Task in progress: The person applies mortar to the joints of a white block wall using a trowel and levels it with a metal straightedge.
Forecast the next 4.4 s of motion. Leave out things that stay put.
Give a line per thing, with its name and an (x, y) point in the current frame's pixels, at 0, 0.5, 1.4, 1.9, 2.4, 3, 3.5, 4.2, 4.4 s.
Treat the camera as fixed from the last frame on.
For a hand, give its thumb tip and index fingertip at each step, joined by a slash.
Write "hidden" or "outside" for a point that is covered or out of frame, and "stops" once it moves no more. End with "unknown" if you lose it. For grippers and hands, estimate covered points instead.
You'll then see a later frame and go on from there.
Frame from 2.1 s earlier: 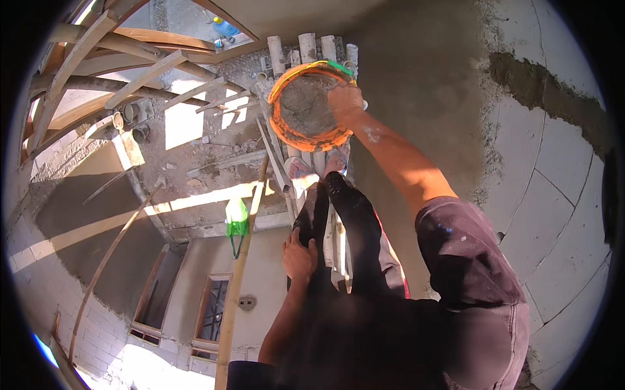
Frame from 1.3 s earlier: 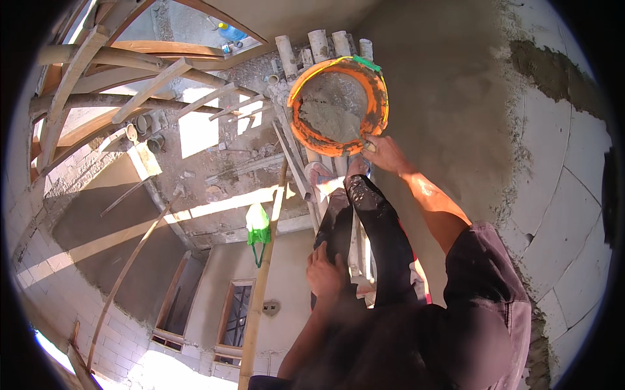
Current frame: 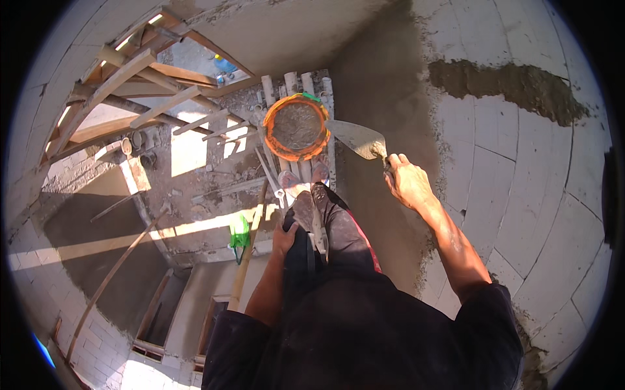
wooden-handled steel trowel: (365, 143) (300, 141) (306, 136) (576, 134) (369, 151) (300, 142) (300, 149) hidden hidden
left hand: (297, 223)/(284, 218) (303, 236)/(289, 228) (296, 228)/(280, 221) (265, 229)/(256, 223) (293, 223)/(284, 219) (300, 233)/(286, 226) (294, 223)/(277, 218) (256, 241)/(247, 241) (257, 249)/(251, 251)
right hand: (389, 174)/(395, 168) (315, 137)/(316, 137) (320, 156)/(328, 147) (585, 167)/(581, 178) (391, 176)/(398, 172) (313, 152)/(317, 147) (324, 166)/(328, 154) unknown

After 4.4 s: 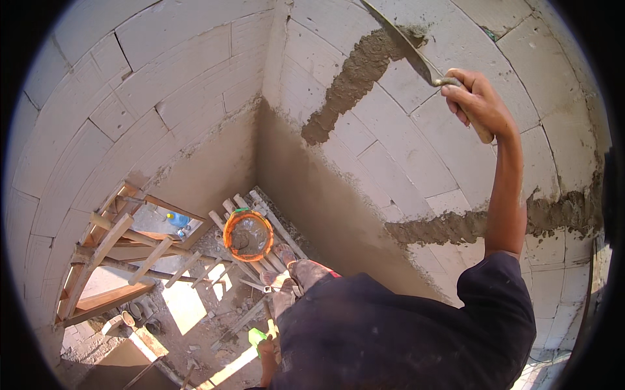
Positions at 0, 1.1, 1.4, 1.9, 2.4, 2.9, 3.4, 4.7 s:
orange mortar bucket: (248, 235) (253, 230) (255, 233) (257, 234) (257, 234) (257, 234) (264, 237) (258, 263)
wooden-handled steel trowel: (418, 60) (266, 239) (273, 251) (259, 230) (459, 21) (358, 224) (363, 271) (271, 258)
left hand: (271, 335)/(268, 339) (239, 245)/(247, 249) (237, 261)/(247, 263) (279, 311)/(287, 314) (251, 306)/(257, 314) (239, 264)/(230, 270) (246, 244)/(240, 246) (234, 285)/(238, 291)
right hand: (444, 88)/(450, 98) (277, 242)/(279, 239) (288, 250)/(290, 247) (281, 231)/(288, 222) (485, 36)/(488, 49) (364, 232)/(368, 239) (373, 276)/(378, 277) (298, 260)/(300, 249)

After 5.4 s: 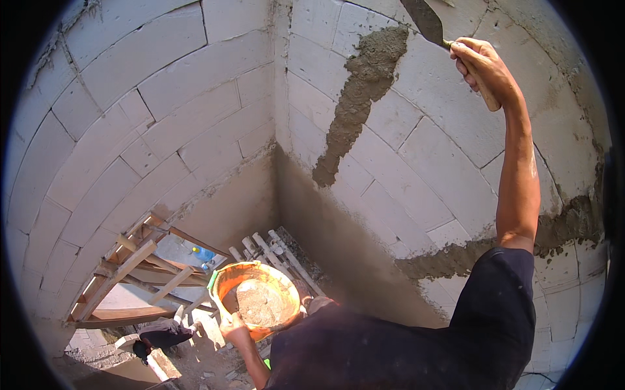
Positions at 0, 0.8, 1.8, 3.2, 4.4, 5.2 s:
orange mortar bucket: (255, 297) (264, 266) (252, 291) (254, 285) (264, 280) (265, 280)
wooden-handled steel trowel: (430, 26) (284, 281) (398, 36) (279, 288) (278, 255) (286, 278)
left hand: (236, 314)/(237, 320) (239, 277)/(232, 269) (232, 308)/(233, 311) (234, 302)/(235, 305) (237, 296)/(238, 301) (240, 294)/(242, 295)
right hand: (452, 44)/(457, 60) (305, 290)/(303, 284) (426, 48)/(437, 61) (308, 291)/(313, 281) (306, 266)/(306, 257) (317, 280)/(320, 270)

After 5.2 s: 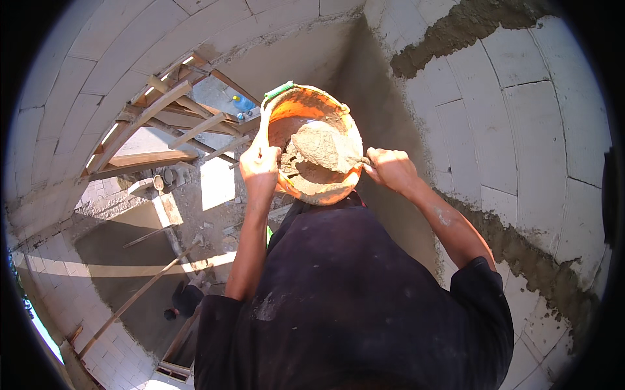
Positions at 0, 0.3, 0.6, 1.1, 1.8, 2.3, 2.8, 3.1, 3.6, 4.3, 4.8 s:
orange mortar bucket: (311, 143) (301, 165) (301, 147) (322, 138) (324, 142) (288, 141) (277, 158) (291, 152) (326, 131) (279, 151) (268, 157)
wooden-handled steel trowel: (334, 150) (352, 98) hidden (415, 123) (329, 175) (327, 69) hidden (488, 94) (329, 154) hidden hidden
left hand: (275, 149)/(276, 151) (268, 165)/(267, 170) (272, 153)/(271, 157) (283, 140)/(279, 145) (286, 132)/(287, 125) (257, 152)/(256, 157) (259, 164)/(258, 163) (263, 154)/(262, 157) (291, 126)/(291, 126) (253, 158)/(254, 161) (246, 159)/(245, 163)
right hand: (365, 168)/(374, 159) (413, 128)/(424, 107) unknown

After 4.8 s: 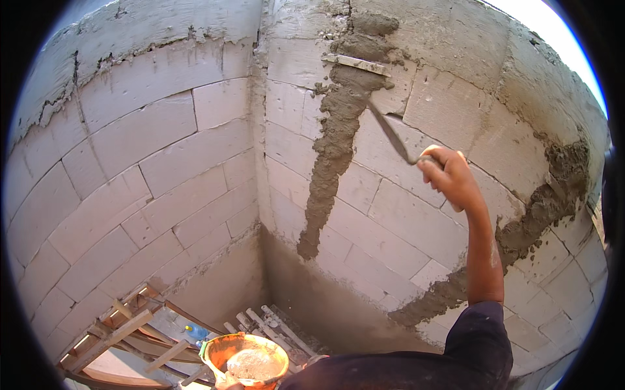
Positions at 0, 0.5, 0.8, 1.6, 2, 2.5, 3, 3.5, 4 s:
orange mortar bucket: (245, 360) (271, 323) (270, 327) (241, 368) (244, 365) (241, 348) (241, 350) (246, 346) (268, 327)
wooden-handled steel trowel: (395, 142) (279, 339) (289, 334) (440, 42) (408, 80) (403, 61) (394, 54) (399, 60) (277, 335)
left hand: (227, 366)/(229, 369) (242, 332)/(241, 336) (240, 336)/(239, 339) (228, 360)/(228, 362) (226, 354)/(225, 356) (227, 345)/(225, 346) (226, 340)/(224, 341) (227, 343)/(224, 342) (236, 336)/(235, 335)
right hand: (419, 167)/(419, 171) (300, 342)/(295, 337) (320, 334)/(318, 325) (450, 60)/(450, 71) (433, 85)/(441, 96) (426, 73)/(432, 79) (434, 66)/(439, 61) (414, 90)/(414, 99) (294, 337)/(295, 333)

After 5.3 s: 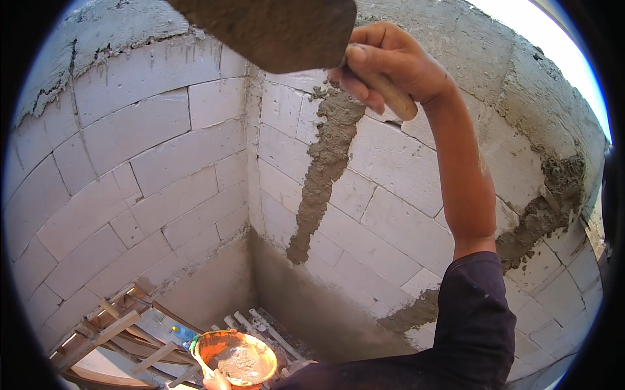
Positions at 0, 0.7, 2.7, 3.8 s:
orange mortar bucket: (234, 359) (246, 346) hidden (247, 338)
wooden-handled steel trowel: (298, 34) (294, 310) (294, 315) (266, 295)
right hand: (345, 61)/(340, 83) (321, 317)/(321, 306) (320, 315)/(322, 307) (298, 298)/(299, 288)

